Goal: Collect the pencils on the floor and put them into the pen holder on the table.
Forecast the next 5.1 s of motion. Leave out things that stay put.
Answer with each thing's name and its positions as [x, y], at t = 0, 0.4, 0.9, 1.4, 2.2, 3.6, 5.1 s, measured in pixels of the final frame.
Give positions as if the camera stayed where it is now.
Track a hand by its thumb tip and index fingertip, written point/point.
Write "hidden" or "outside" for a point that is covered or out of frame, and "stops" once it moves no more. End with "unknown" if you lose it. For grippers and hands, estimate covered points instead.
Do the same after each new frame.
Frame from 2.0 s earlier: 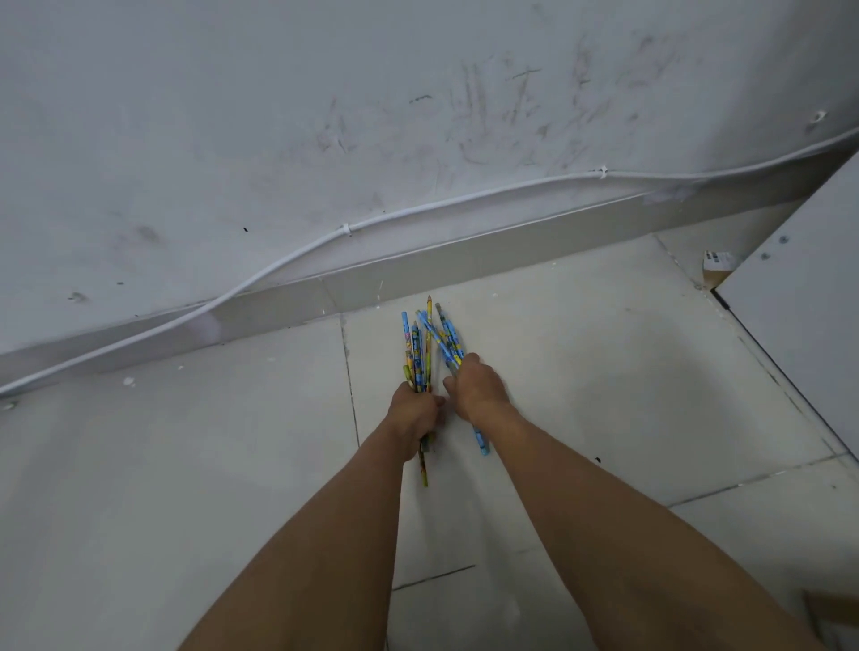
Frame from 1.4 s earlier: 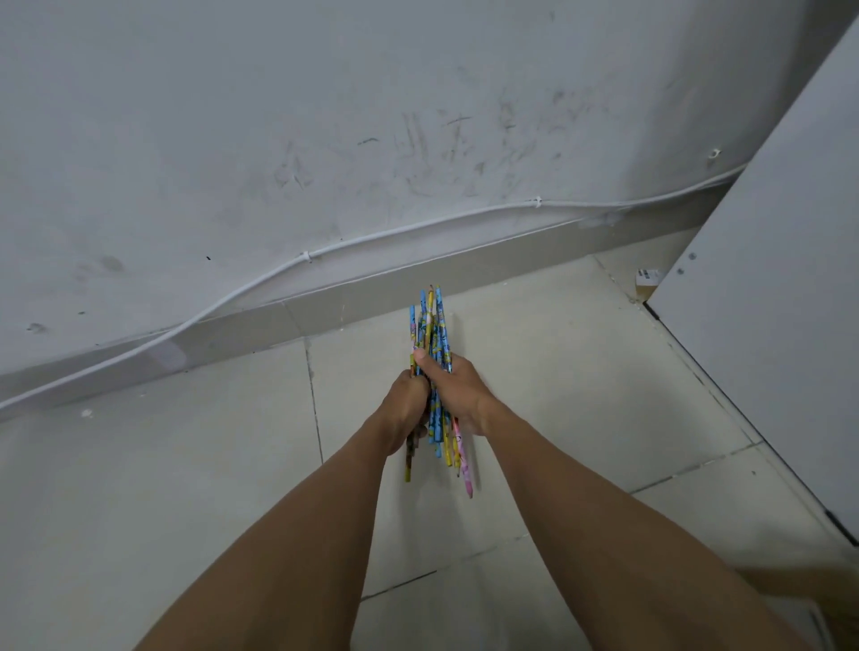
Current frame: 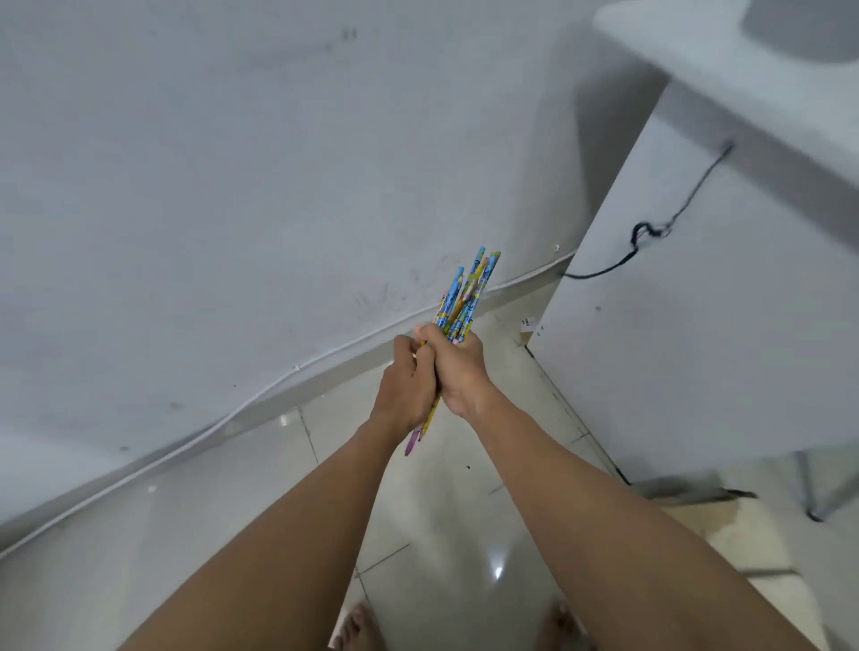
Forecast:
bunch of colorful pencils: [452, 336] [546, 171] outside outside outside outside outside
left hand: [425, 343]/[426, 356] [527, 80]/[522, 153] outside outside outside outside outside
right hand: [416, 336]/[419, 339] [505, 77]/[511, 98] outside outside outside outside outside

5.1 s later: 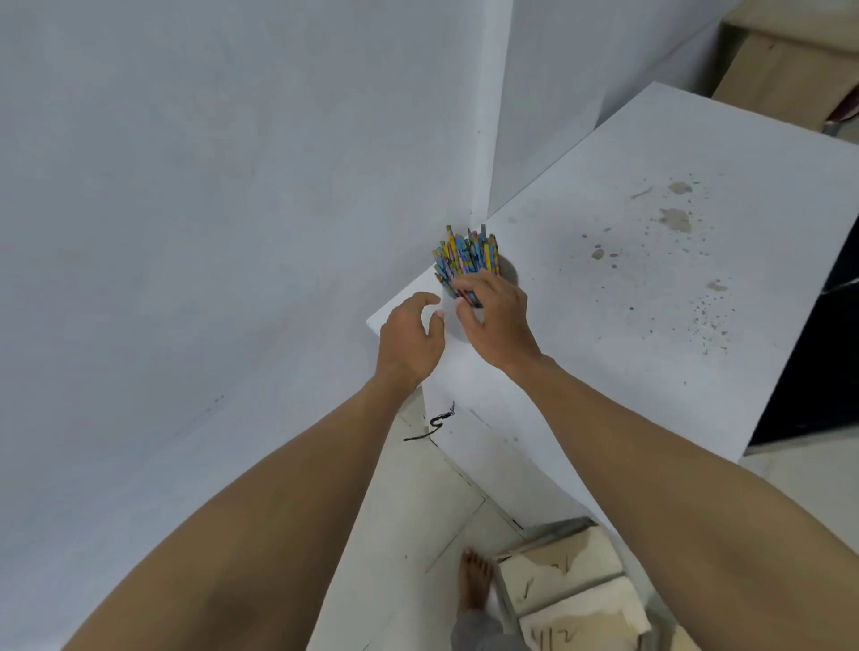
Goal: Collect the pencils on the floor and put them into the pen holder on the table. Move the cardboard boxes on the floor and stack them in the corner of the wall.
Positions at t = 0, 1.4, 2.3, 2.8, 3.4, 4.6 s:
cardboard box with torn top and handwritten numbers: [572, 593] [572, 593] [560, 591] [555, 572] [528, 582] outside
left hand: [436, 313]/[438, 301] outside [540, 630]/[517, 612] [538, 618]/[508, 603] [503, 629]/[475, 607] outside
right hand: [464, 298]/[458, 289] outside [559, 617]/[563, 587] [578, 599]/[599, 559] [548, 612]/[568, 566] outside

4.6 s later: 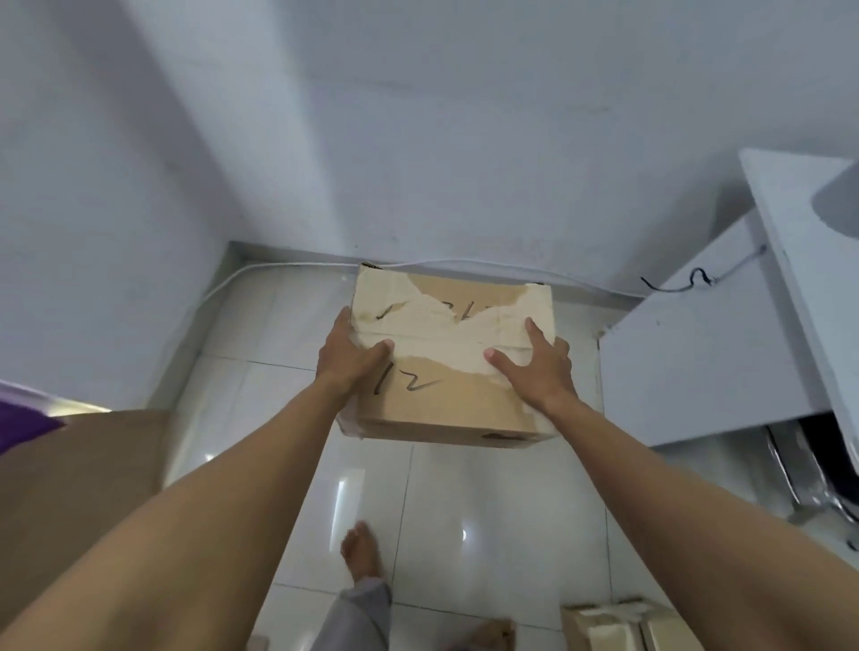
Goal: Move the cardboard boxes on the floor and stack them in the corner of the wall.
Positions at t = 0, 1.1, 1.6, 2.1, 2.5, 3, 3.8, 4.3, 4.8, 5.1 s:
cardboard box with torn top and handwritten numbers: [450, 354] [267, 289] [294, 289] [324, 324] [322, 325] [329, 313] [354, 308] [364, 293] [361, 291] [356, 298]
left hand: [392, 339]/[356, 308] [163, 268]/[133, 270] [230, 274]/[196, 281] [299, 322]/[271, 328] [320, 329]/[296, 336] [358, 323]/[316, 323] [339, 331]/[340, 315] [356, 314]/[347, 295] [355, 312]/[347, 293] [370, 310]/[368, 297]
right hand: [487, 348]/[530, 319] [253, 235]/[289, 208] [288, 239]/[304, 211] [327, 293]/[329, 267] [329, 298]/[328, 274] [340, 296]/[347, 267] [381, 321]/[395, 300] [374, 309]/[384, 284] [368, 303]/[380, 277] [383, 299]/[385, 281]

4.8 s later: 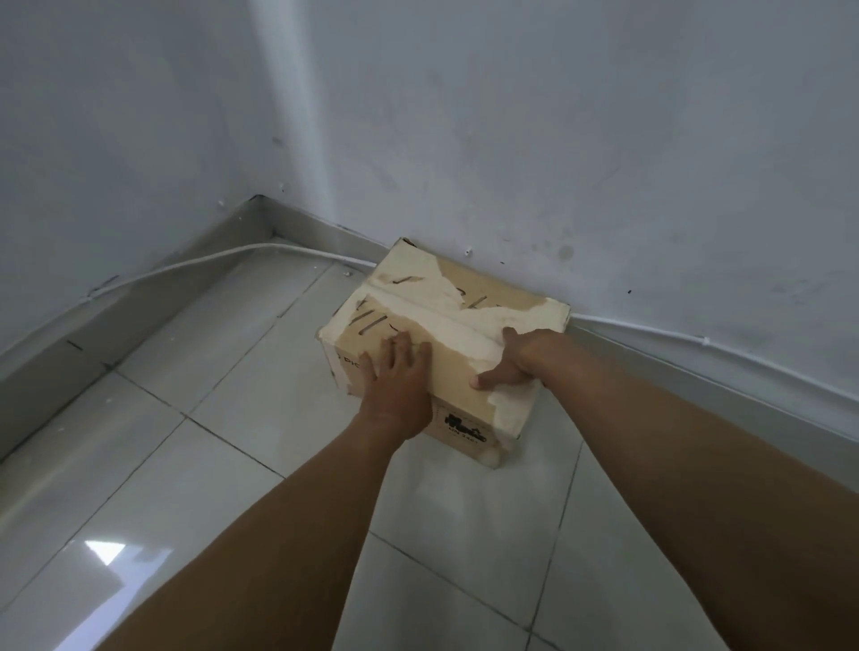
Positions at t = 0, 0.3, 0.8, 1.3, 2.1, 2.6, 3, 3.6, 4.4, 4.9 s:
left hand: [427, 391]/[425, 341] [476, 410]/[478, 369] outside unknown
right hand: [466, 381]/[507, 328] [515, 388]/[528, 342] outside/[849, 286] unknown

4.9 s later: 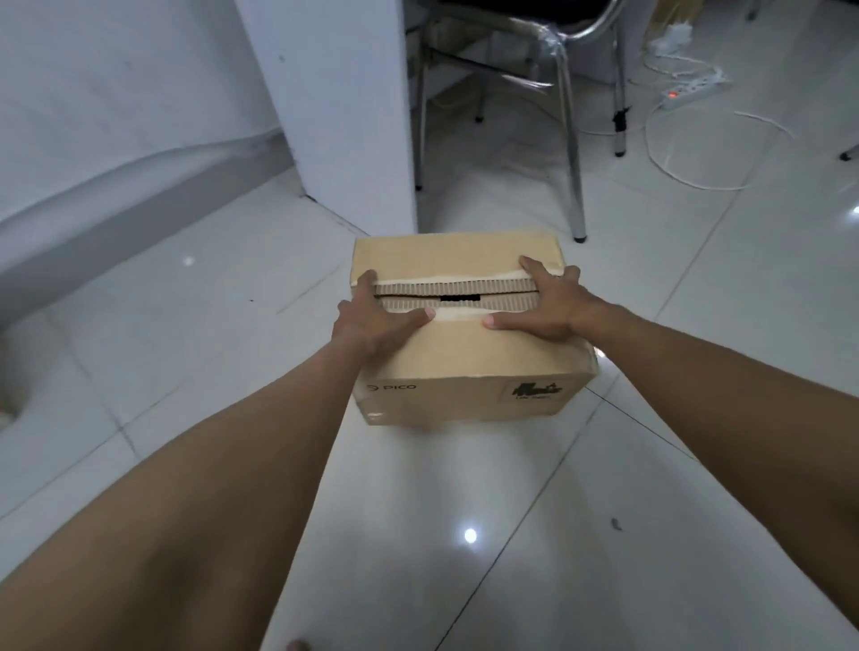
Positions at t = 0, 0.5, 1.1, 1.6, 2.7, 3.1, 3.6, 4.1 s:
cardboard box with exposed corrugated strip: [466, 322] [332, 251] hidden hidden outside outside outside outside
left hand: [432, 306]/[373, 271] [276, 235]/[203, 214] unknown
right hand: [484, 320]/[523, 257] [353, 242]/[402, 168] unknown

